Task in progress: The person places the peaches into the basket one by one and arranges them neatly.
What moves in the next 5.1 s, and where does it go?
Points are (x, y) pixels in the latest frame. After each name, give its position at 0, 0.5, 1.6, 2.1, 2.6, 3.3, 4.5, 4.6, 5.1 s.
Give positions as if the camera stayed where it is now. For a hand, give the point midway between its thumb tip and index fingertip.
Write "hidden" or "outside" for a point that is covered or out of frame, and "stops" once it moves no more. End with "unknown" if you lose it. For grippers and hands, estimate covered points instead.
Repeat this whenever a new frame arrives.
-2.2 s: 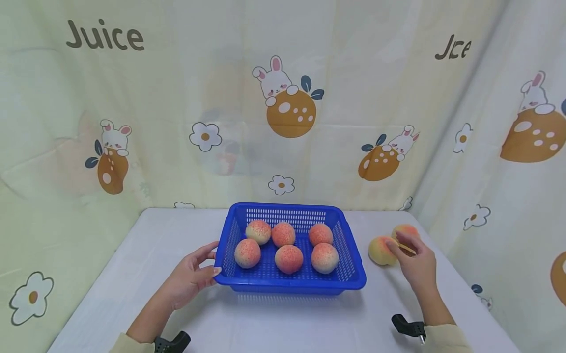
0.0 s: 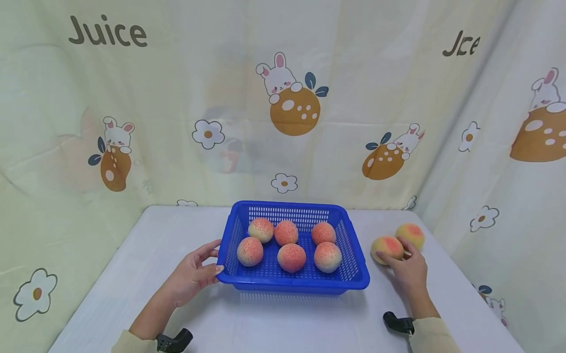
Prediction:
large yellow peach with red blush: (386, 251) (387, 249) (380, 241) (373, 241) (359, 242) (335, 244) (305, 248) (302, 249) (288, 251)
right hand: (395, 240) (394, 239) (389, 232) (381, 230) (368, 231) (343, 234) (310, 239) (308, 239) (295, 241)

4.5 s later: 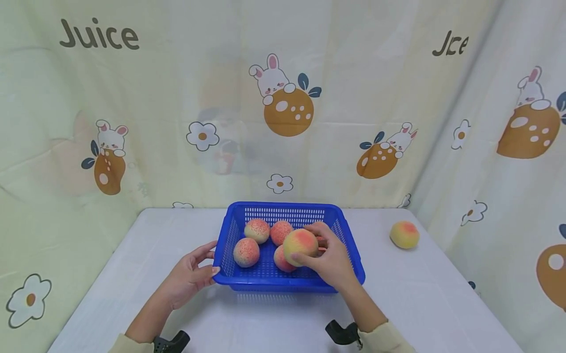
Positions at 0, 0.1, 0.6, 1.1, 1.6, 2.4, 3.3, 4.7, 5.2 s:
large yellow peach with red blush: (301, 247) (298, 248) (284, 251) (272, 254) (267, 260) (265, 264) (263, 269) stops
right hand: (306, 238) (304, 239) (291, 240) (279, 245) (273, 252) (271, 257) (283, 250) (335, 230) (356, 223)

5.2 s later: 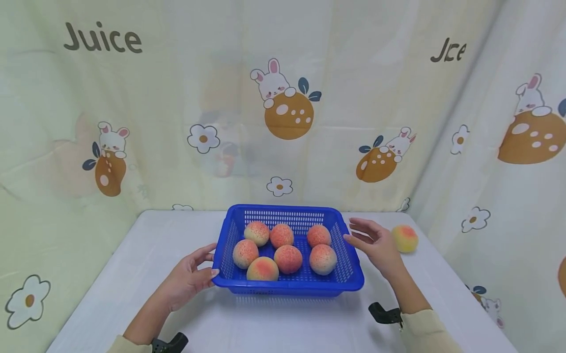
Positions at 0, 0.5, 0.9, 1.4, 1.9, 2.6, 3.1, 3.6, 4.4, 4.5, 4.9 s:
right hand: (355, 226) (369, 226) (384, 223) (403, 221) (411, 225) (412, 229) (411, 229) unknown

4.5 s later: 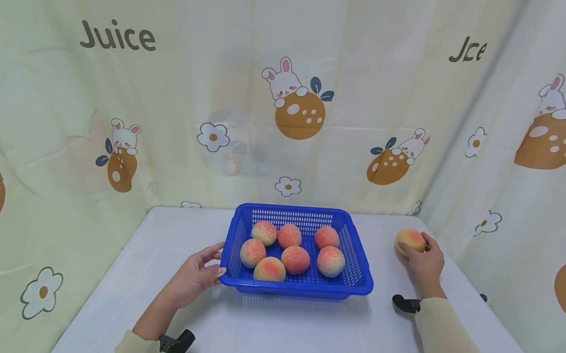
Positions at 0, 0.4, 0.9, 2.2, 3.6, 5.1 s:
large yellow peach with red blush: (410, 242) (409, 242) (406, 242) (389, 246) (351, 248) (316, 266)
right hand: (418, 235) (417, 233) (413, 235) (398, 237) (358, 241) (323, 260)

